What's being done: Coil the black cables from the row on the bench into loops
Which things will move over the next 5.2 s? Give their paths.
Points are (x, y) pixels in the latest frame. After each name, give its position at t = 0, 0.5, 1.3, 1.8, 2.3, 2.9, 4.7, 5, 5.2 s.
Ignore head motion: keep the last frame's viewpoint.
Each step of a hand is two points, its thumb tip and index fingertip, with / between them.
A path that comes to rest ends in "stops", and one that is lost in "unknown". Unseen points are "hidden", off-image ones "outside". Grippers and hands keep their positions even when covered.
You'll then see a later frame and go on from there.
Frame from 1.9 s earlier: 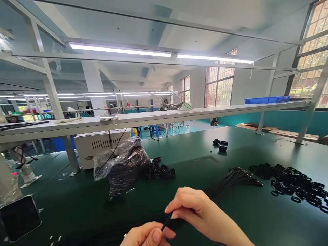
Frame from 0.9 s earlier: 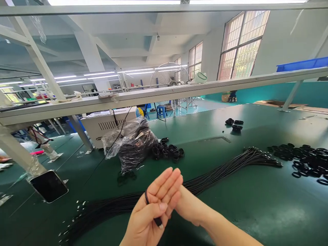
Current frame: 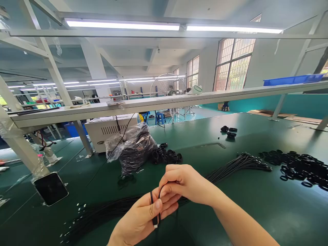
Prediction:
black cable: (155, 208) (153, 206) (166, 211) (163, 210) (161, 208) (157, 205) (165, 202) (162, 204) (152, 200)
left hand: (161, 198)/(173, 186) (167, 197)/(174, 178) (168, 192)/(184, 195) (173, 192)/(189, 200) (172, 195)/(180, 191) (165, 189)/(175, 181) (179, 202)/(188, 189) (177, 207)/(184, 184) (162, 189)/(167, 171)
right hand: (163, 186)/(161, 192) (157, 194)/(154, 200) (173, 192)/(173, 193) (164, 184)/(169, 184) (165, 181)/(166, 183) (159, 185)/(160, 185) (178, 186)/(175, 191) (175, 205)/(165, 201) (180, 211)/(172, 202)

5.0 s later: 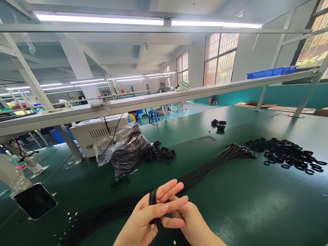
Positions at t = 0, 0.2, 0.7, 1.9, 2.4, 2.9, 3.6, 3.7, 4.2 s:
black cable: (154, 204) (144, 201) (145, 193) (130, 227) (153, 239) (150, 245) (157, 237) stops
left hand: (168, 204)/(174, 181) (152, 188)/(157, 170) (153, 183)/(150, 169) (124, 203)/(135, 190) (158, 218)/(165, 237) (152, 216)/(155, 216) (157, 217)/(163, 225) (158, 220)/(163, 227) (157, 221)/(163, 230)
right hand: (168, 203)/(158, 199) (173, 207)/(165, 199) (177, 218)/(178, 219) (177, 244)/outside (163, 207)/(166, 217) (156, 224)/(153, 238) outside/(161, 242) outside/(161, 236) outside/(147, 233)

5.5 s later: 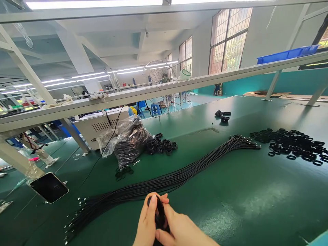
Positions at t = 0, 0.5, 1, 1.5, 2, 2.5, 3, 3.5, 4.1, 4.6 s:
black cable: (159, 214) (163, 213) (167, 206) (165, 206) (166, 209) (167, 212) (168, 215) (164, 212) (163, 213) (164, 209)
left hand: (155, 193)/(160, 197) (171, 206)/(171, 202) (161, 197)/(168, 219) (153, 194)/(168, 210) (162, 197)/(166, 198) (171, 207)/(174, 217) (164, 195)/(167, 190) (158, 193)/(166, 195) (158, 194)/(167, 198) (170, 206)/(170, 199)
right hand: (160, 227)/(157, 202) (165, 209)/(154, 196) (174, 196)/(166, 195) (176, 201)/(168, 198) (177, 201)/(170, 201) (173, 204)/(171, 208) (168, 204)/(165, 201) (170, 205)/(170, 204) (162, 201)/(167, 203) (172, 207)/(169, 202)

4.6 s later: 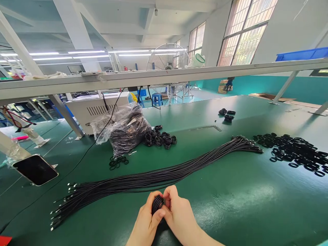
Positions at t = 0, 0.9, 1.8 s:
black cable: (157, 205) (157, 215) (154, 225)
left hand: (165, 204)/(164, 195) (156, 218)/(162, 211) (165, 218)/(164, 237)
right hand: (166, 203)/(164, 198) (164, 211)/(157, 211) (156, 199)/(145, 205)

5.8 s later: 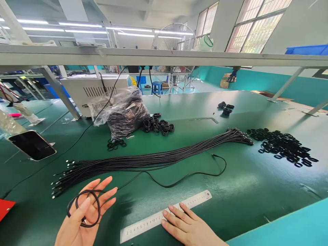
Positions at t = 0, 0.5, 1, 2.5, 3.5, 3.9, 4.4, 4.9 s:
black cable: (88, 207) (114, 196) (137, 187) (138, 210) (141, 214) (144, 212) (142, 205) (141, 209)
steel ruler: (167, 216) (163, 209) stops
right hand: outside/(160, 221) (161, 207)/(161, 177) (192, 162)/(188, 165) unknown

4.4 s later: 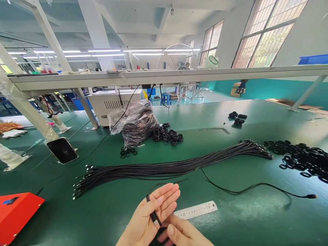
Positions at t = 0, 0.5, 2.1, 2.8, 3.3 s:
black cable: (153, 213) (152, 216) (146, 220) (155, 232) (151, 227)
left hand: (163, 197)/(170, 184) (164, 204)/(171, 192) (152, 198)/(155, 179) (158, 205)/(178, 207) (168, 226)/(178, 205)
right hand: (168, 225)/(158, 230) (160, 232)/(150, 243) unknown

